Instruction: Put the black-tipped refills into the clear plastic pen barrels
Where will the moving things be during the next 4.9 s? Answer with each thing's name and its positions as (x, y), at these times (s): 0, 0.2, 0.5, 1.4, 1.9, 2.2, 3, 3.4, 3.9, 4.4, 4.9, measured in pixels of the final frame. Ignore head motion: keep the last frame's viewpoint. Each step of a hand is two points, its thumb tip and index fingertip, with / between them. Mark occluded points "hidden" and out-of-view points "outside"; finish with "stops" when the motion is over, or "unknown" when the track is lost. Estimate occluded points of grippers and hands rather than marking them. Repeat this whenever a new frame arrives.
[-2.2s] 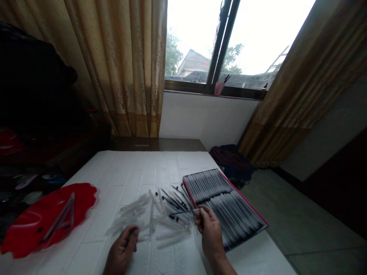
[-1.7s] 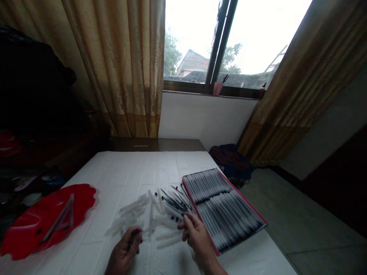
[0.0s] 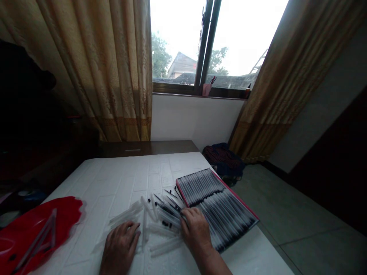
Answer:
clear plastic pen: hidden hidden hidden (188, 227) (155, 244) (156, 246) (156, 247) (155, 247) (155, 247) (150, 237) (153, 241)
left hand: (138, 234)/(139, 225) (137, 235)/(138, 226) (136, 236)/(138, 227) (142, 242)/(144, 227) (139, 260)/(140, 249) (141, 260)/(143, 251) (142, 261)/(143, 251) (141, 261)/(142, 251) (141, 262)/(143, 254) (136, 259)/(140, 248) (138, 261)/(141, 251)
right hand: (184, 218)/(180, 216) (199, 218)/(195, 218) (225, 231)/(221, 232) (205, 236)/(200, 236) (173, 229)/(169, 236) (169, 236)/(169, 245) (169, 240)/(168, 239) (168, 241)/(168, 241) (169, 238)/(168, 241) (169, 223)/(166, 219) (171, 219)/(171, 224)

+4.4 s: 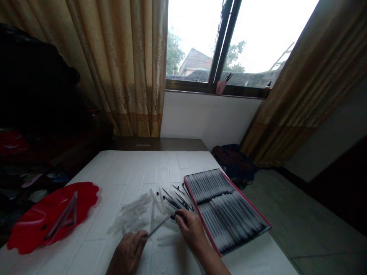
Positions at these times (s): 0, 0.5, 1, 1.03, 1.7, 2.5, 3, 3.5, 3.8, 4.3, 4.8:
clear plastic pen: (159, 227) (161, 230) (153, 226) (153, 226) (163, 240) (170, 218) hidden hidden hidden hidden hidden
left hand: (145, 244)/(149, 235) (147, 246)/(150, 238) (143, 240)/(144, 230) (143, 240)/(144, 231) (151, 255)/(152, 248) (144, 212)/(143, 211) (139, 220)/(139, 211) (136, 224)/(138, 213) stops
right hand: (177, 216)/(174, 212) (179, 212)/(178, 217) (190, 207)/(190, 206) (190, 207)/(189, 205) (178, 224)/(172, 232) (177, 216)/(177, 215) (179, 219)/(176, 213) (218, 225)/(213, 223) (221, 237)/(217, 229) (222, 238)/(216, 224) (223, 225)/(219, 227)

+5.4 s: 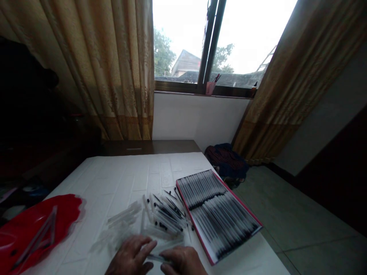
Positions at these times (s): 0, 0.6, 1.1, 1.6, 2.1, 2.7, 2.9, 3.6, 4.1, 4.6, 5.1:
clear plastic pen: (157, 259) (156, 248) (156, 248) (155, 242) (151, 243) (155, 241) (155, 240) (156, 240) (155, 239) (149, 231) (154, 230)
right hand: (163, 269)/(160, 264) (172, 236)/(170, 248) (172, 240)/(169, 242) (173, 233)/(171, 232) (173, 234)/(173, 230) (174, 233)/(173, 230) (174, 233)/(174, 229) (176, 232)/(174, 229) (176, 231)/(174, 228) (174, 214)/(170, 211) (172, 213)/(171, 219)

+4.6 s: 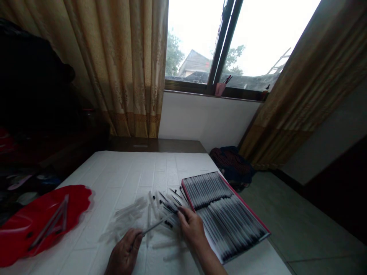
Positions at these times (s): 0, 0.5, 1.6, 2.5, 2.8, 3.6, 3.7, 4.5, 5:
clear plastic pen: (156, 225) (161, 225) (156, 233) (174, 211) hidden hidden hidden hidden hidden
left hand: (141, 239)/(144, 233) (143, 240)/(145, 234) (146, 243)/(147, 233) (142, 219)/(141, 220) (144, 220)/(146, 216) (142, 231)/(146, 220) (142, 231)/(146, 220) (141, 231)/(145, 220) (151, 241)/(154, 226)
right hand: (180, 212)/(176, 209) (180, 210)/(178, 216) (180, 222)/(176, 226) (187, 203)/(187, 201) (191, 208)/(190, 207) (227, 225)/(224, 220) (232, 230)/(230, 225) (232, 232)/(231, 234) (185, 249)/(180, 247)

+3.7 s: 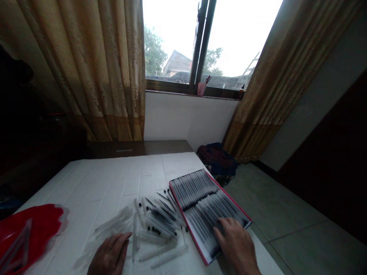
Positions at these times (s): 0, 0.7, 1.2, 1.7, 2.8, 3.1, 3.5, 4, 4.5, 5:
clear plastic pen: hidden hidden (155, 249) (142, 252) stops
left hand: (126, 247)/(130, 234) (124, 248)/(129, 234) (135, 257)/(139, 239) (121, 271)/(125, 258) (123, 269)/(126, 259) (124, 272)/(126, 257) (123, 270)/(125, 258) (121, 269)/(124, 259) (120, 269)/(126, 257) (122, 271)/(125, 255)
right hand: (219, 227)/(217, 222) (219, 229)/(219, 230) (174, 256)/(169, 255) (162, 240)/(157, 247) (160, 244)/(158, 246) (161, 244)/(160, 244) (164, 241)/(161, 241) stops

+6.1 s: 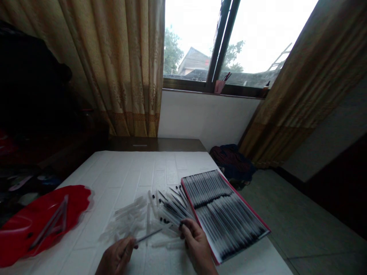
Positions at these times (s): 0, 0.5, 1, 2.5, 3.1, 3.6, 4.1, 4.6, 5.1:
clear plastic pen: (148, 236) (148, 233) (153, 233) (160, 239) (172, 214) hidden hidden hidden hidden
left hand: (134, 244)/(137, 249) (134, 242)/(137, 245) (134, 244)/(138, 243) (147, 248)/(141, 264) (139, 221)/(141, 214) (136, 222)/(138, 213) (135, 225)/(137, 215) stops
right hand: (182, 225)/(180, 222) (184, 214)/(183, 211) (173, 222)/(173, 224) (180, 221)/(176, 227) (181, 213)/(183, 213) (181, 218)/(178, 215) (213, 220)/(210, 217) (225, 228)/(223, 225) (217, 224)/(215, 219)

